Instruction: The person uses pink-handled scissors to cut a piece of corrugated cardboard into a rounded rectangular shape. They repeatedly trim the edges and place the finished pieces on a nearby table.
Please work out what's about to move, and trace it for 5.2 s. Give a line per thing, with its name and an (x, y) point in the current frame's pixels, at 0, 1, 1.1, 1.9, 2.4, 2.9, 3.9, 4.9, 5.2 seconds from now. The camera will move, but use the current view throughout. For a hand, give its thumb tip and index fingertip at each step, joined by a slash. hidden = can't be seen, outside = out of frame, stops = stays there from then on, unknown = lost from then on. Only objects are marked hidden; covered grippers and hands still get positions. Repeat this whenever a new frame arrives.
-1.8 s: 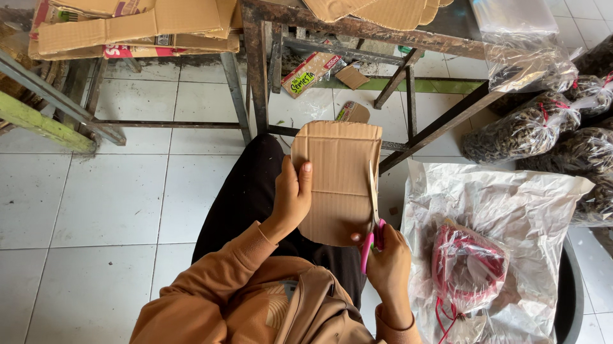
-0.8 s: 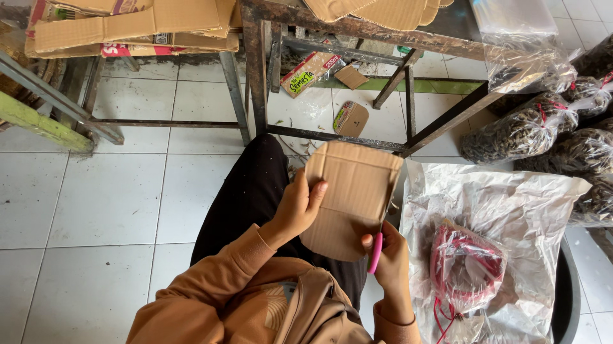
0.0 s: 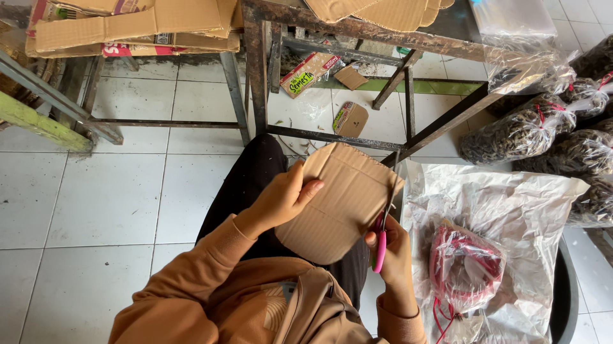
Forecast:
pink-handled scissors: (386, 216) (379, 228) (378, 233) (379, 235) (378, 229) (412, 201) (430, 200) (371, 215) (365, 219)
rounded rectangular cardboard piece: (337, 204) (300, 202) (303, 210) (300, 220) (298, 225) (356, 145) (368, 167) (307, 162) (306, 162)
left hand: (320, 185)/(307, 178) (311, 190)/(295, 172) (313, 194)/(296, 177) (321, 205)/(297, 190) (323, 208)/(304, 192) (320, 126)/(331, 132) (324, 203)/(334, 184) (331, 195)/(346, 194) (331, 195)/(346, 196)
right hand: (370, 238)/(367, 225) (361, 246)/(375, 235) (359, 255)/(380, 237) (365, 250)/(379, 245) (365, 255)/(376, 244) (387, 214)/(383, 209) (393, 199)/(401, 198) (357, 245)/(345, 231) (357, 253)/(340, 234)

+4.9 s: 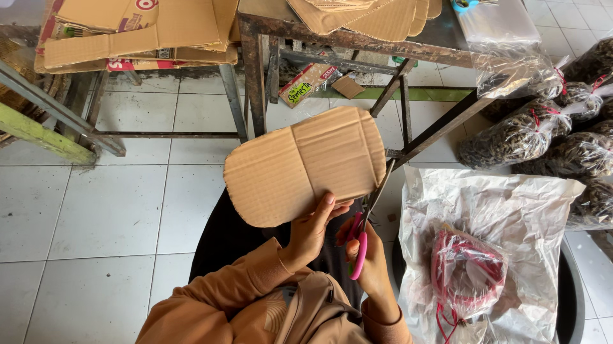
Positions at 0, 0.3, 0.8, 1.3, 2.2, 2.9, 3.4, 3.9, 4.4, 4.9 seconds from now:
pink-handled scissors: (367, 215) (361, 219) (386, 210) (361, 218) (373, 220) (378, 225) (391, 220) (393, 216) (382, 229) (365, 232)
rounded rectangular cardboard piece: (305, 166) (303, 166) (304, 173) (303, 176) (314, 171) (329, 179) (337, 181) (325, 177) (311, 148) (307, 148)
left hand: (329, 197)/(343, 196) (328, 197)/(343, 198) (332, 205)/(343, 205) (331, 202)/(339, 220) (332, 208)/(335, 202) (332, 210)/(331, 200) (338, 217)/(336, 208) (319, 213)/(323, 197) (294, 155)/(295, 155) (290, 145)/(273, 129)
right hand: (354, 243)/(343, 232) (354, 251)/(338, 236) (380, 246)/(350, 226) (357, 251)/(335, 229) (364, 245)/(350, 238) (376, 249)/(354, 233) (381, 234)/(363, 231) (383, 242)/(368, 235) (363, 248)/(372, 249) (346, 246)/(353, 249)

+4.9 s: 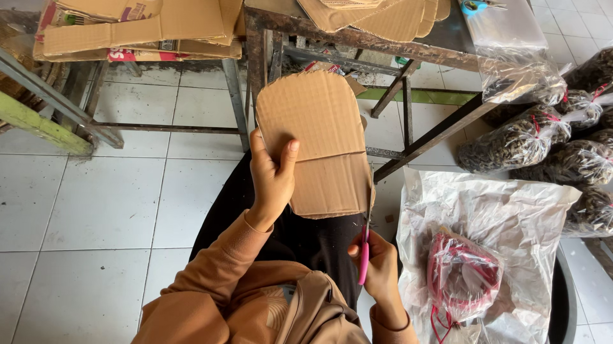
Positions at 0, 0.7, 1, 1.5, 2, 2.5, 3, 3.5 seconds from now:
pink-handled scissors: (367, 232) (366, 227) (396, 212) (399, 211) (447, 164) (490, 36) outside outside
rounded rectangular cardboard piece: (314, 146) (323, 157) (320, 146) outside outside outside outside outside
stack of rounded cardboard cutouts: (372, 14) (372, 14) (372, 14) (372, 14) (372, 14) (372, 14) (376, 11) outside
left hand: (294, 143)/(277, 126) (310, 158)/(289, 139) (294, 138)/(289, 132) outside (406, 12)/outside (376, 6)/outside (379, 2)/outside outside
right hand: (347, 246)/(353, 249) (353, 246)/(346, 243) (391, 231)/(366, 223) (390, 221)/(367, 220) (420, 185)/(415, 175) (495, 46)/(510, 49) (419, 19)/(416, 36) outside

